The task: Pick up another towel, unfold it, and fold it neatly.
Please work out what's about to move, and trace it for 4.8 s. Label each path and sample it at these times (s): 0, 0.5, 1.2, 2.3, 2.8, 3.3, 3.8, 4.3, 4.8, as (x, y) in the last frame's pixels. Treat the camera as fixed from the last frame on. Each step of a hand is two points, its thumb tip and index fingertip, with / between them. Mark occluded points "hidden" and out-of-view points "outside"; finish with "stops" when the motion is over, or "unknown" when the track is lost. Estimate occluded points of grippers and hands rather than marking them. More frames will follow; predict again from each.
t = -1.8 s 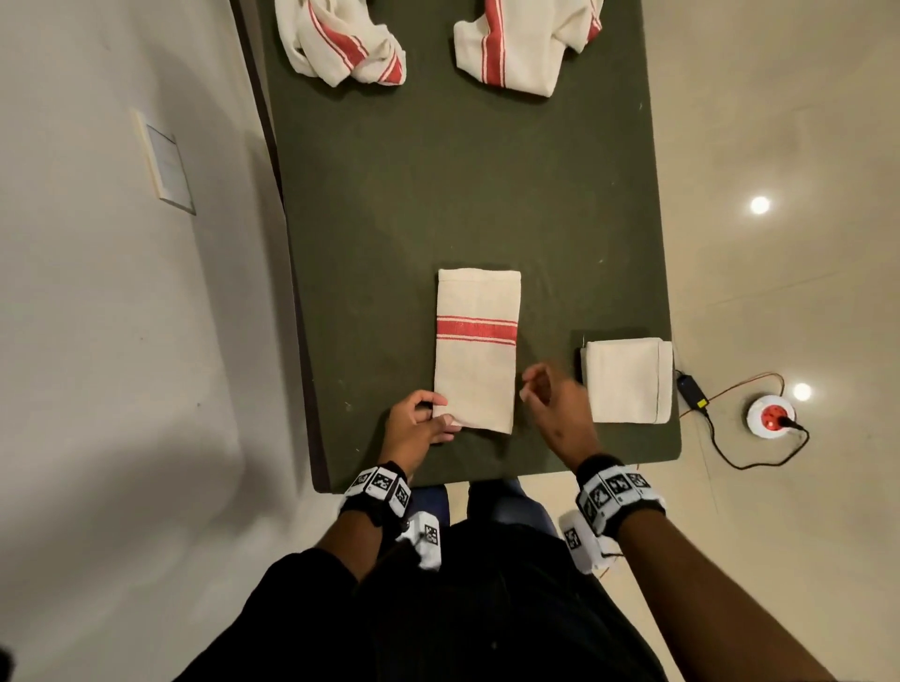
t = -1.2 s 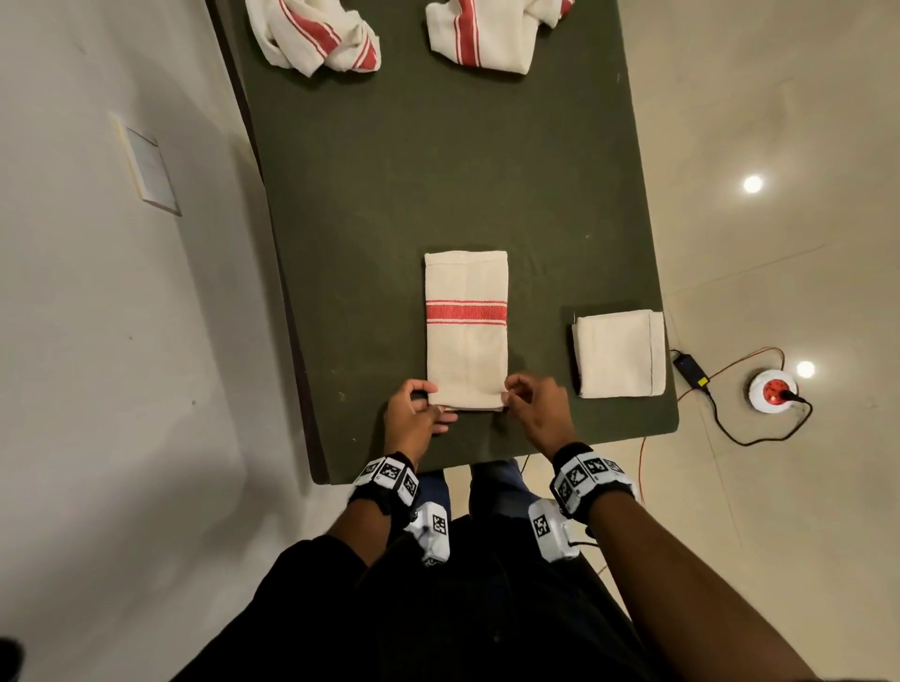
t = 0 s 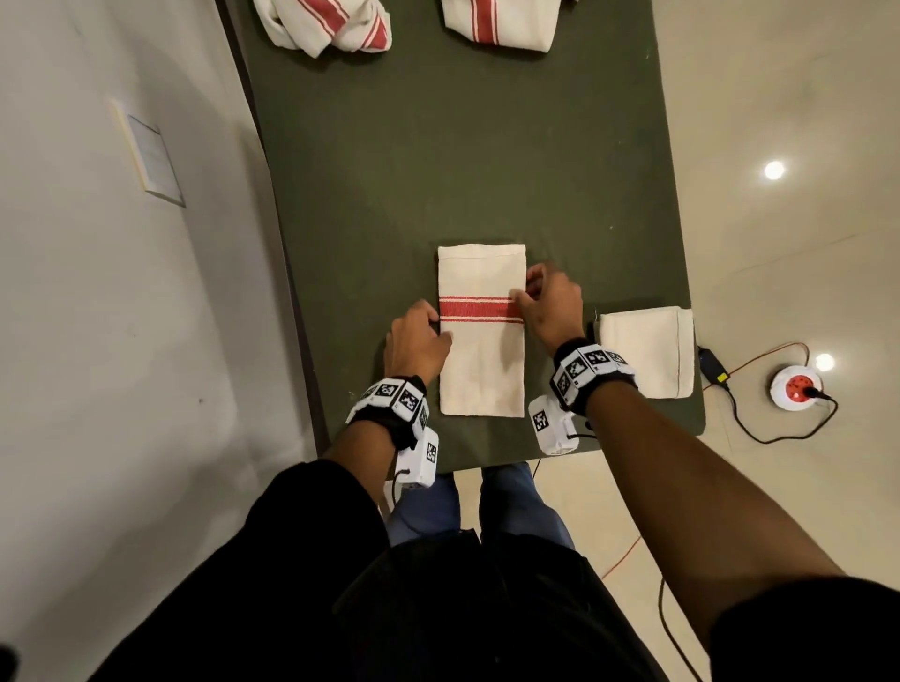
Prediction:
left hand: (447, 332)/(440, 321) (438, 333)/(439, 314) (455, 401)/(439, 407) (460, 410)/(457, 412) (453, 358)/(441, 355) (454, 315)/(446, 303) (446, 298)/(441, 298) (489, 328)/(464, 272) (478, 388)/(453, 355)
right hand: (515, 291)/(525, 286) (515, 285)/(525, 278) (510, 399)/(522, 397) (514, 393)/(528, 407) (529, 346)/(547, 358) (510, 294)/(514, 291) (512, 266)/(511, 258) (524, 293)/(517, 272) (525, 384)/(538, 383)

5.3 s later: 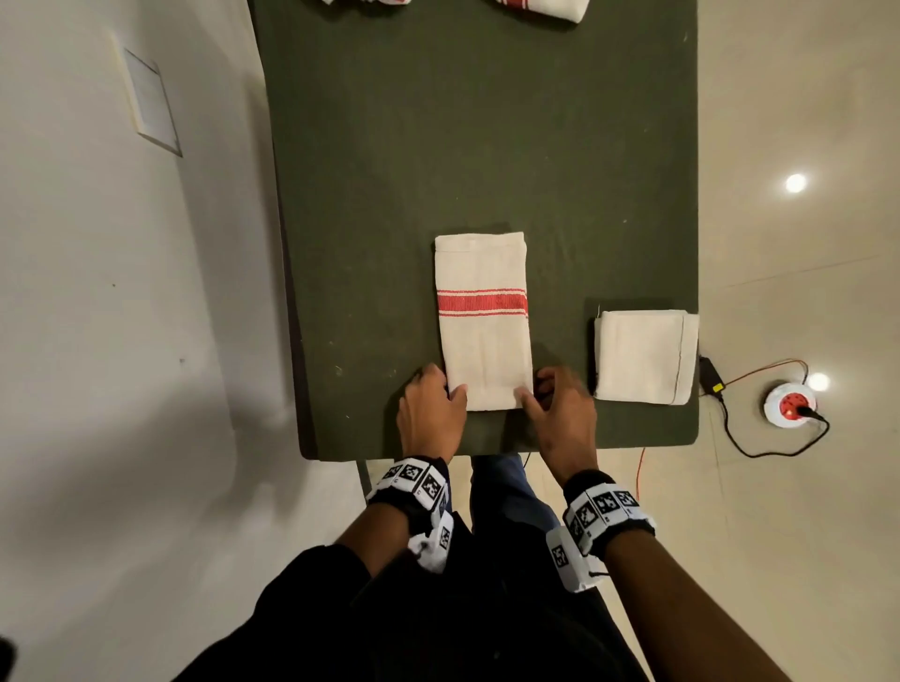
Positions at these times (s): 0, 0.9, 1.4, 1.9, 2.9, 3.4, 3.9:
white towel with red stripes: (484, 322) (484, 322) (488, 283) (479, 269) (470, 259) (477, 254) (484, 271)
left hand: (462, 384)/(445, 391) (475, 416)/(480, 364) (462, 272)/(452, 288) (444, 264)/(449, 248) (447, 249)/(444, 235) (467, 241)/(447, 197) (457, 299)/(439, 303)
right hand: (520, 387)/(537, 387) (526, 362)/(494, 322) (510, 291)/(508, 269) (505, 272)/(509, 258) (487, 249)/(491, 223) (485, 245)/(497, 202) (503, 288)/(522, 291)

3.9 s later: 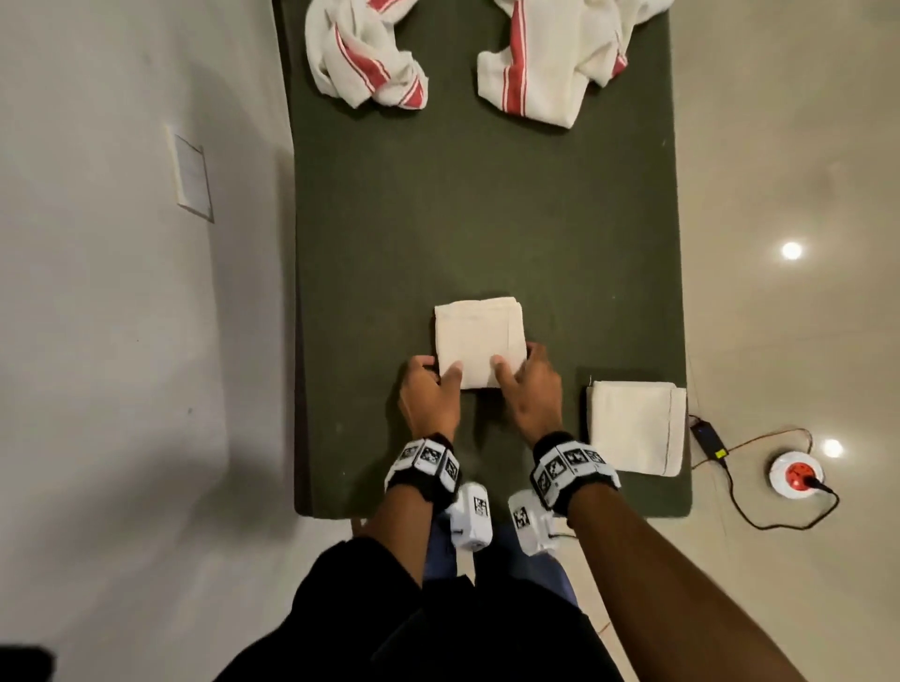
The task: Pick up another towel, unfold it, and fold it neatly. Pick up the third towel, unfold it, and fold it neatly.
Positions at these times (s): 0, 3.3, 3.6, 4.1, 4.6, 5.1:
white towel with red stripes: (480, 342) (370, 444) stops

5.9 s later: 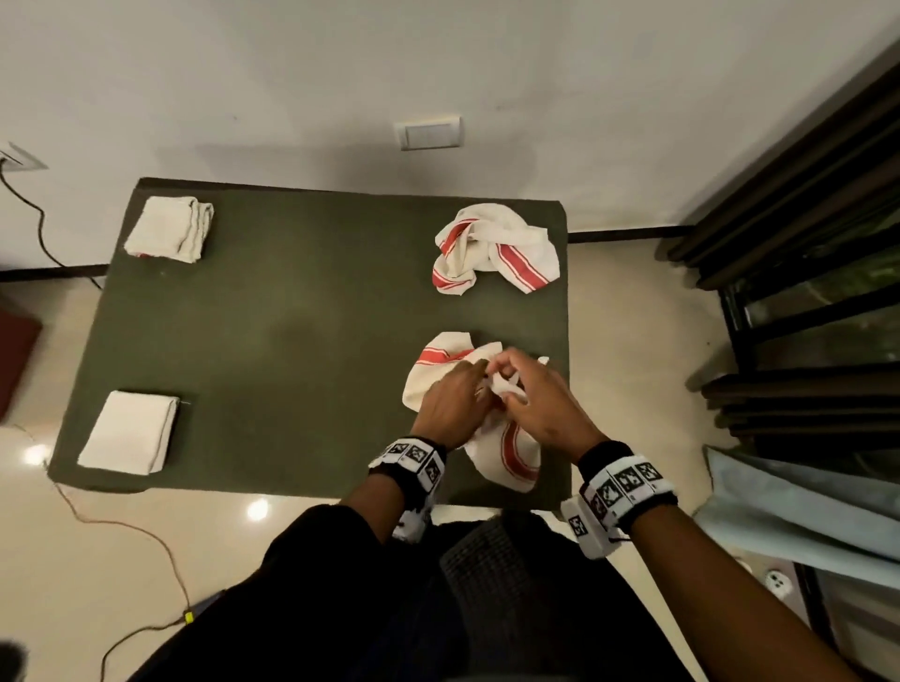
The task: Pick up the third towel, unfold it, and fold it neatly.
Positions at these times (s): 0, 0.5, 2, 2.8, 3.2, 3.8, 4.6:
white towel with red stripes: (475, 408) (462, 366) (421, 422) (436, 404) (433, 393) (430, 392) (397, 387)
left hand: (497, 389)/(489, 371) (355, 270)/(368, 269) (224, 594)/(256, 551) (293, 384)/(302, 377) (315, 339)/(315, 339) (326, 329)/(326, 324) (258, 328)/(260, 325)
right hand: (510, 394)/(491, 373) (518, 368)/(523, 374) (512, 568)/(522, 564) (576, 403)/(580, 403) (564, 370)/(562, 364) (550, 354)/(548, 353) (549, 375)/(548, 370)

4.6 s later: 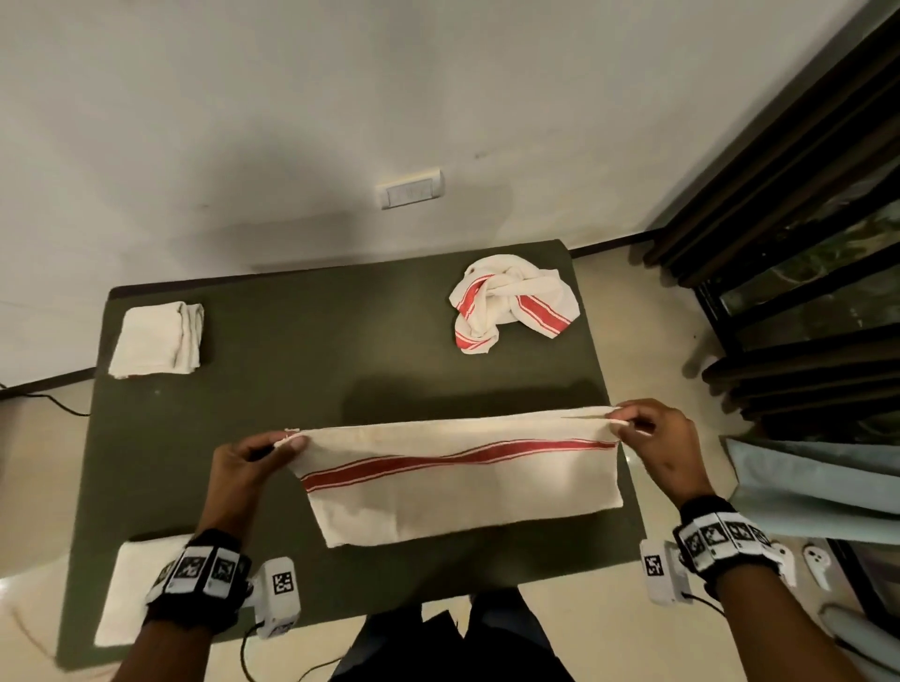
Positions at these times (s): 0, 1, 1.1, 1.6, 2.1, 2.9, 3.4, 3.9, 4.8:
white towel with red stripes: (461, 475) (452, 649) (447, 622) (434, 466) (436, 451) (435, 444) (464, 454) (458, 455) (375, 468)
left hand: (299, 445)/(299, 440) (163, 630)/(179, 607) (191, 566)/(203, 552) (303, 389)/(296, 392) (318, 383)/(303, 377) (572, 523)/(573, 507) (626, 543)/(625, 532) (558, 500)/(549, 480) (306, 523)/(308, 525)
right hand: (615, 428)/(613, 423) (684, 553)/(673, 535) (657, 513)/(646, 498) (561, 382)/(558, 382) (571, 370)/(562, 364) (560, 376)/(563, 371) (590, 387)/(590, 386) (574, 374)/(563, 367) (333, 387)/(324, 394)

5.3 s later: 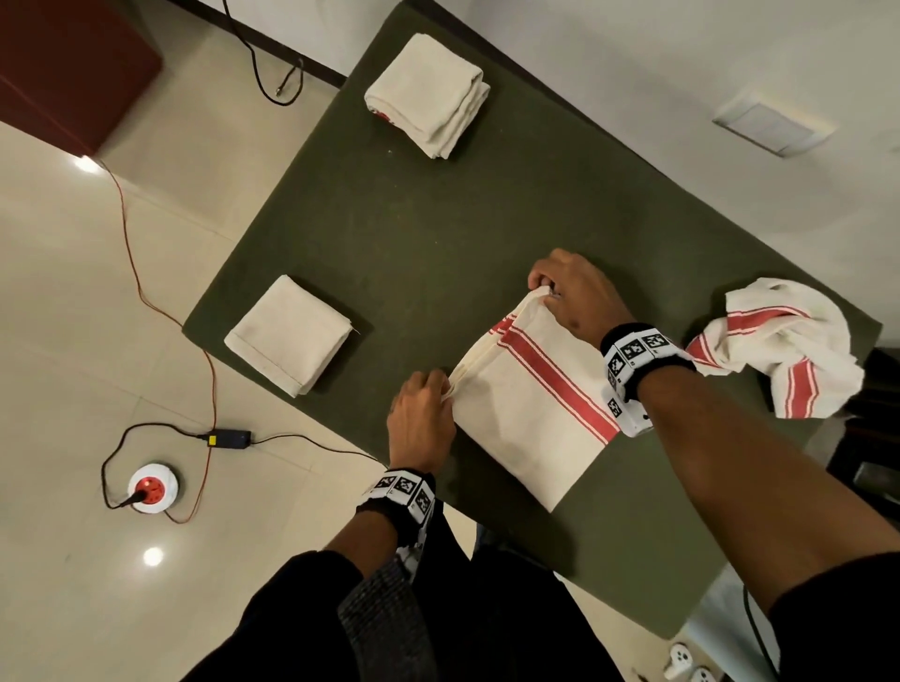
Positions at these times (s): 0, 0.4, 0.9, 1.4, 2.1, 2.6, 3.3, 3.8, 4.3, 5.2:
white towel with red stripes: (537, 398) (539, 399) (534, 392) (549, 393) (556, 477) (577, 471) (574, 424) (572, 433) (568, 422) (568, 417)
left hand: (451, 397)/(448, 391) (454, 394)/(453, 385) (444, 387)/(442, 375) (448, 398)/(439, 397) (464, 529)/(465, 515) (484, 488)/(481, 472) (519, 377)/(509, 372) (514, 399)/(503, 394) (519, 366)/(506, 358) (536, 406)/(542, 358)
right hand: (550, 299)/(538, 292) (554, 298)/(544, 294) (565, 305)/(567, 287) (545, 489)/(555, 512) (605, 578)/(614, 573) (635, 544)/(638, 544) (659, 431)/(645, 428) (651, 456)/(636, 454) (641, 432)/(640, 437) (614, 422)/(649, 390)

